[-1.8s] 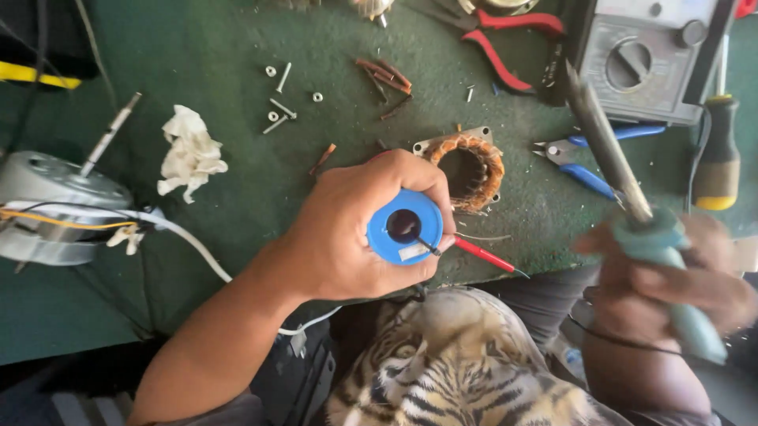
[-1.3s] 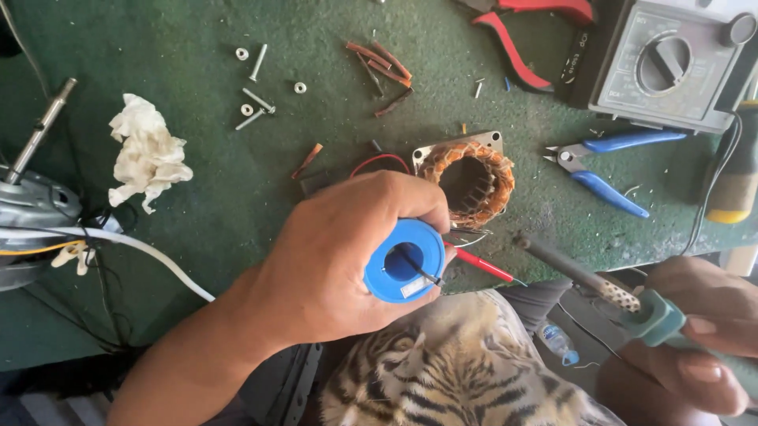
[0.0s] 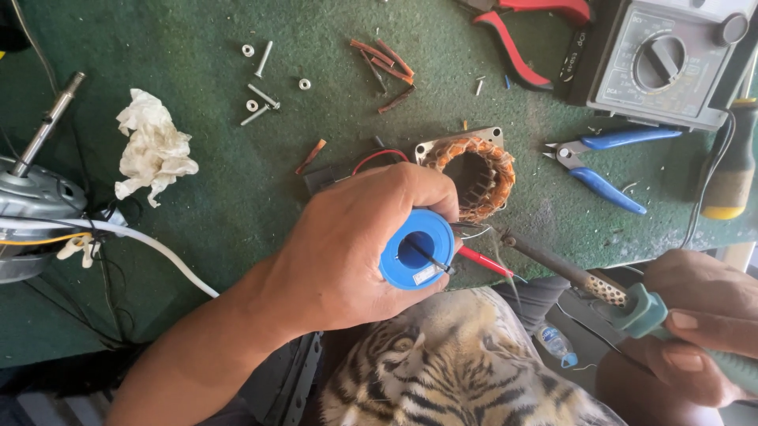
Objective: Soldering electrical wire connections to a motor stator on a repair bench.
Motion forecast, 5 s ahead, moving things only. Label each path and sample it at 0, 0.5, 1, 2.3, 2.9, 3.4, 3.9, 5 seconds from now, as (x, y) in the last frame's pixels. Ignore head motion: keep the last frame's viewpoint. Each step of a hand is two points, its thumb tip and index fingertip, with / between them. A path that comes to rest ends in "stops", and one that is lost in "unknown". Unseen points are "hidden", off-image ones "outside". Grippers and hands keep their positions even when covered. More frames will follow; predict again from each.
blue solder wire spool: (417, 250) (422, 251) (428, 254) (433, 261) (437, 259) (438, 260) (442, 263) (281, 124)
teal-handled soldering iron: (637, 310) (636, 311) (637, 310) (639, 310) (636, 306) (638, 308) (640, 310) (730, 314)
left hand: (443, 270)/(447, 216) (446, 267)/(449, 215) (457, 250)/(456, 216) (463, 249)/(463, 228) (466, 243)/(464, 228) (466, 232)/(467, 228) (474, 234)/(470, 234) (374, 110)/(290, 90)
right hand: (682, 348)/(678, 324) (682, 346)/(675, 325) (678, 327)/(667, 323) (686, 341)/(676, 327) (672, 336)/(665, 319) (680, 338)/(671, 322) (677, 336)/(672, 323) outside/(753, 323)

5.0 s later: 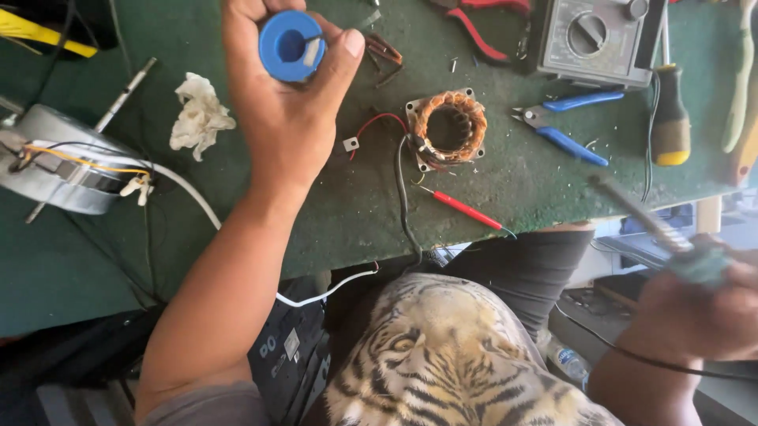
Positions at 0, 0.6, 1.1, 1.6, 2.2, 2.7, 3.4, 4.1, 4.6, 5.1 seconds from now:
blue solder wire spool: (291, 46) (284, 26) (288, 46) (297, 52) (305, 38) (303, 52) stops
teal-handled soldering iron: (699, 263) outside outside outside outside outside outside outside outside hidden
red multimeter probe: (465, 209) (465, 209) (465, 209) (465, 209) (465, 209) (465, 209) (465, 209) (385, 281) hidden hidden
left hand: (352, 34)/(297, 19) (328, 25)/outside (326, 50)/(294, 12) (332, 61)/(305, 20) (335, 50)/outside (352, 42)/outside (537, 397)/(550, 352) (454, 324)/(465, 317) outside (544, 401)/(569, 395)
right hand: (730, 240)/(723, 271) outside/(735, 210) outside outside outside (631, 245)/(634, 231) (522, 305)/(524, 299) (622, 225)/(612, 243) (536, 335)/(487, 312) (492, 321)/(459, 297)

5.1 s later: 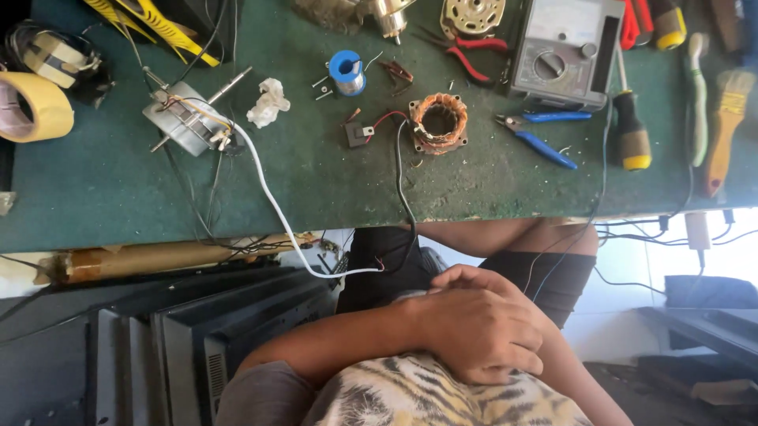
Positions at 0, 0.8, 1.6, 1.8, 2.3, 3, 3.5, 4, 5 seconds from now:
red multimeter probe: hidden (466, 228) (537, 255) (515, 262) (476, 281) (485, 275) (582, 263) (498, 290) (448, 222)
black cable with colored wire ends: (409, 213) (409, 213) (409, 213) (409, 213) (420, 215) (388, 254) (593, 211) (461, 224) (451, 190)
left hand: (516, 374)/(539, 369) (474, 264)/(463, 215) (370, 248)/(371, 247) (370, 251)/(373, 242) (410, 269)/(410, 263) (428, 274)/(426, 236) (425, 278)/(430, 247) (407, 254)/(390, 244) (439, 251)/(427, 237)
right hand: (470, 288)/(448, 276) (484, 287)/(496, 277) (527, 273)/(533, 258) (510, 275)/(511, 262) (469, 291)/(471, 281) (463, 292)/(463, 286) (585, 265)/(562, 283) (482, 295)/(486, 293) (430, 233)/(435, 225)

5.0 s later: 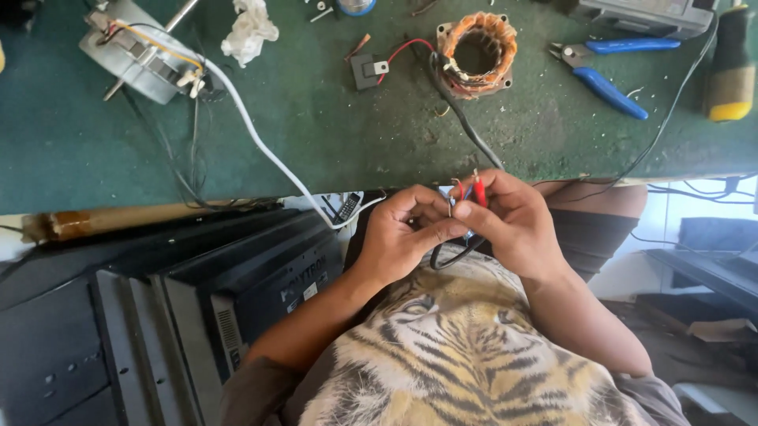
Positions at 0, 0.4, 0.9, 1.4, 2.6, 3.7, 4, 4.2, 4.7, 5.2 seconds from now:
red multimeter probe: (480, 193) (484, 188) (496, 201) (492, 212) (513, 210) hidden hidden hidden (507, 230) (505, 223)
black cable with colored wire ends: (486, 154) (488, 153) (494, 158) (499, 167) (506, 157) (511, 159) (507, 159) (507, 160) (502, 162) (512, 165)
left hand: (467, 228)/(453, 210) (465, 224)/(451, 209) (404, 224)/(413, 191) (438, 233)/(437, 206) (446, 245)/(448, 232) (439, 238)/(444, 228) (445, 234)/(448, 224) (447, 233)/(450, 223) (450, 229)/(452, 224) (464, 238)/(466, 234)
right hand: (456, 205)/(463, 195) (464, 194)/(463, 197) (473, 209)/(473, 211) (461, 228)/(464, 225) (471, 210)/(466, 198) (480, 216)/(473, 203) (481, 214)/(476, 198) (484, 213)/(478, 196) (480, 222)/(483, 194) (500, 214)/(489, 204)

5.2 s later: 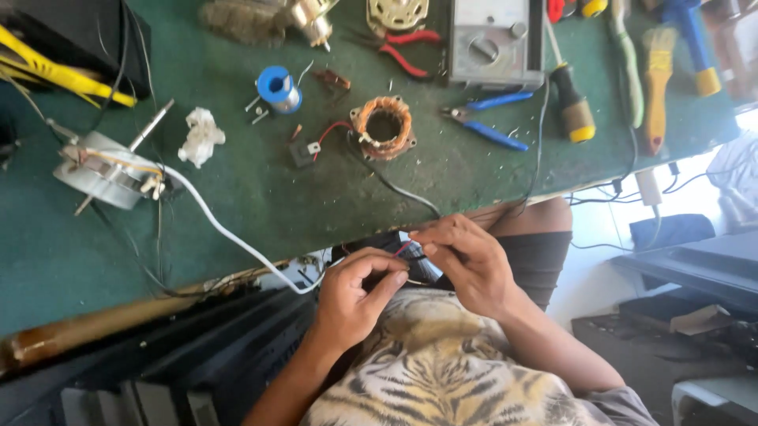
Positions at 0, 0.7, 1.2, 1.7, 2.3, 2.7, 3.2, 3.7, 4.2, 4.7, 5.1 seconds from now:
left hand: (404, 271)/(406, 268) (381, 244)/(381, 236) (382, 244)/(384, 233) (382, 247)/(384, 239) (377, 245)/(378, 236) (372, 246)/(377, 237) (371, 248)/(376, 237) (393, 267)/(397, 258) (404, 275)/(407, 267) (392, 266)/(397, 259) (398, 283)/(402, 277)
right hand: (425, 244)/(415, 237) (435, 244)/(433, 225) (414, 256)/(410, 245) (421, 249)/(411, 244) (418, 260)/(406, 258) (417, 260)/(405, 260) (429, 260)/(419, 258) (432, 256)/(427, 227) (430, 246)/(421, 234) (428, 244)/(419, 238) (432, 244)/(426, 225)

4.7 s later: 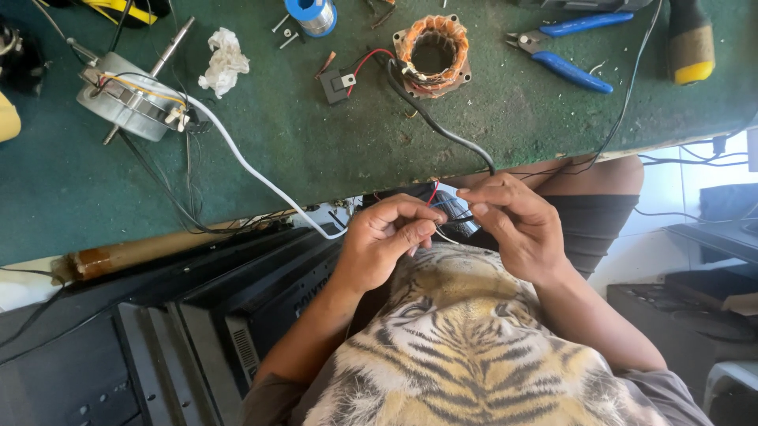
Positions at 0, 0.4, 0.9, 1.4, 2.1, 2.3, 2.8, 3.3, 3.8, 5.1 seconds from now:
red multimeter probe: hidden hidden (492, 214) hidden hidden hidden (470, 228) hidden hidden (468, 285)
black cable with colored wire ends: (481, 153) (481, 154) (482, 154) (481, 152) (478, 151) (479, 151) (482, 153) (484, 152) (489, 171) (457, 278)
left hand: (432, 224)/(438, 217) (436, 243)/(441, 237) (440, 247)/(444, 242) (442, 256)/(448, 252) (430, 235)/(439, 228) (414, 214)/(422, 205) (410, 208)/(416, 201) (411, 210)/(416, 200) (412, 246)/(419, 238) (376, 331)/(387, 321)
right hand: (475, 203)/(465, 195) (480, 203)/(475, 181) (470, 213)/(465, 201) (467, 204)/(456, 199) (477, 197)/(470, 181) (483, 203)/(480, 180) (449, 230)/(444, 220) (463, 223)/(449, 220) (469, 261)/(452, 259) (461, 301)/(460, 284)

